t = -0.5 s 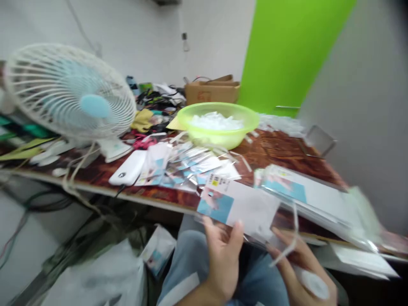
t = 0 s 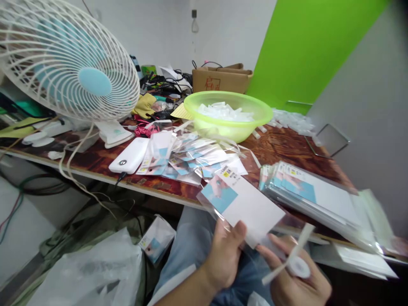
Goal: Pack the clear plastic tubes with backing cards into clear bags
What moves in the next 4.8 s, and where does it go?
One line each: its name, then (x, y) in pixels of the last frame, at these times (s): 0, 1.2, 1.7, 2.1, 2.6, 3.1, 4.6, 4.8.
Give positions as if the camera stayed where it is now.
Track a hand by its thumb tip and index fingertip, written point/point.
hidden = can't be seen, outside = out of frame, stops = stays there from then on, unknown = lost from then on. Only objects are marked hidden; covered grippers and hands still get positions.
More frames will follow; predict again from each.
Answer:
clear bag with blue and white card: (245, 207) (307, 196) (262, 149) stops
clear bag with blue and white card: (157, 240) (157, 240) (157, 241) (163, 207) (175, 140) (165, 148) (266, 167) hidden
clear bag with blue and white card: (316, 196) (316, 196) (316, 196) (316, 196) (316, 196) (328, 209) (233, 212) (241, 199)
bunch of clear plastic tubes: (296, 266) (373, 242) (333, 188) (320, 207) (308, 224) (323, 232) hidden hidden
left hand: (242, 219)/(239, 198) (161, 223)/(152, 214) (151, 232)/(147, 233) unknown
right hand: (259, 246)/(269, 241) (331, 209)/(329, 208) (304, 174)/(306, 160) unknown

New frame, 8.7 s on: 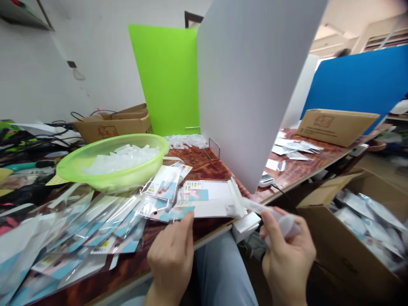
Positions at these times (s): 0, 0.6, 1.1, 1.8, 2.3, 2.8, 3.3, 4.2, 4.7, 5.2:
clear bag with blue and white card: (204, 204) (181, 222) (192, 225) (190, 232) (194, 228) (173, 168) (187, 171) stops
clear bag with blue and white card: hidden (211, 195) (211, 195) (211, 195) (211, 195) (211, 195) (211, 198) (196, 220) (201, 220) (194, 223)
bunch of clear plastic tubes: (275, 219) (237, 247) (224, 262) (227, 255) (213, 264) (226, 239) (261, 245) (267, 268) (243, 265) (224, 255)
left hand: (188, 225)/(192, 214) (179, 224)/(168, 214) (197, 238)/(171, 217) (176, 234)/(164, 220) (183, 242)/(172, 223) (180, 191)/(153, 169) (207, 214)/(217, 211) (203, 225)/(188, 222) (215, 240)/(190, 214) (192, 241)/(184, 220)
right hand: (264, 213)/(272, 213) (224, 246)/(231, 241) (212, 263)/(215, 252) (209, 265)/(216, 250) (200, 246)/(199, 229) (217, 223)/(218, 225) (256, 226)/(247, 218) (246, 253)/(253, 254) (221, 260)/(214, 241) (206, 258)/(195, 246)

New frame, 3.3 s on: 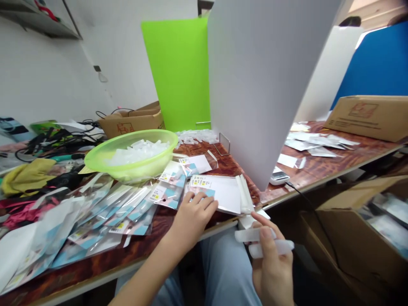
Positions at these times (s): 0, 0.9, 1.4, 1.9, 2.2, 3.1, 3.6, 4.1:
clear bag with blue and white card: (217, 192) (199, 212) (207, 213) (202, 215) (208, 209) (210, 157) stops
clear bag with blue and white card: hidden (220, 188) (220, 188) (220, 188) (220, 188) (188, 213) (177, 222) (171, 223)
bunch of clear plastic tubes: (265, 242) (268, 266) (243, 259) (224, 247) (226, 244) (229, 243) (231, 242) (217, 243)
left hand: (211, 207)/(221, 205) (203, 216)/(191, 212) (215, 231)/(193, 205) (193, 230)/(188, 210) (197, 226)/(194, 207) (201, 220)/(200, 214) (194, 228)/(190, 218) (186, 227)/(177, 217)
right hand: (260, 223)/(252, 214) (247, 248)/(254, 250) (221, 251)/(216, 232) (206, 247)/(197, 236) (212, 234)/(207, 222) (244, 267)/(242, 254) (227, 246)/(229, 237) (212, 245)/(215, 234)

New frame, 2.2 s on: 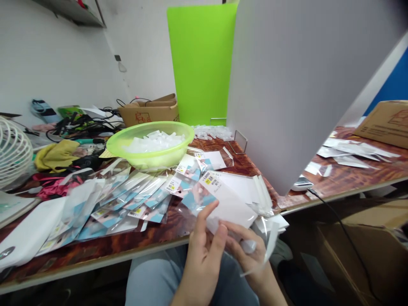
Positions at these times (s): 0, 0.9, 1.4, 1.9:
clear bag with blue and white card: (220, 207) (224, 154) stops
clear bag with blue and white card: (241, 187) (207, 208) (194, 215) (187, 215)
bunch of clear plastic tubes: (247, 245) (252, 244) (256, 244) (237, 242)
left hand: (219, 223)/(213, 202) (225, 217)/(220, 211) (216, 224)/(209, 214) (206, 222)/(194, 211)
right hand: (232, 232)/(226, 219) (268, 273)/(268, 259) (252, 248)/(253, 239) (232, 244)/(234, 233)

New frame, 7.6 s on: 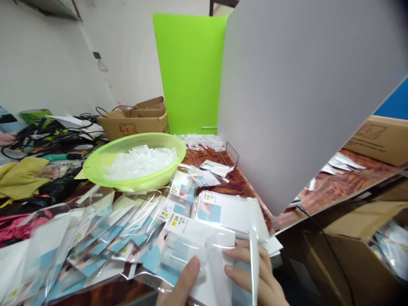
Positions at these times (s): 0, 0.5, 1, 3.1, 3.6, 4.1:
clear bag with blue and white card: (194, 259) (200, 259) (212, 237) hidden hidden hidden
right hand: (234, 300)/(226, 269) (238, 260)/(234, 248) (240, 233)/(236, 231) (155, 161)/(158, 159) (145, 162)/(148, 160) (117, 147)/(129, 156)

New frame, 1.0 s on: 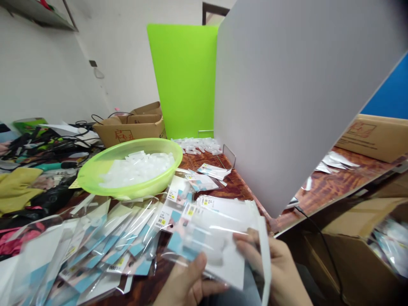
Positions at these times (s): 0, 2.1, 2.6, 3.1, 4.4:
clear bag with blue and white card: (210, 244) hidden hidden hidden (229, 191)
clear bag with blue and white card: hidden hidden hidden (78, 263) (137, 296)
bunch of clear plastic tubes: hidden hidden hidden (119, 171) (145, 302)
right hand: (238, 240)/(233, 237) (152, 167)/(154, 165) (141, 168)/(144, 167) (110, 158)/(122, 166) (174, 295)/(160, 277)

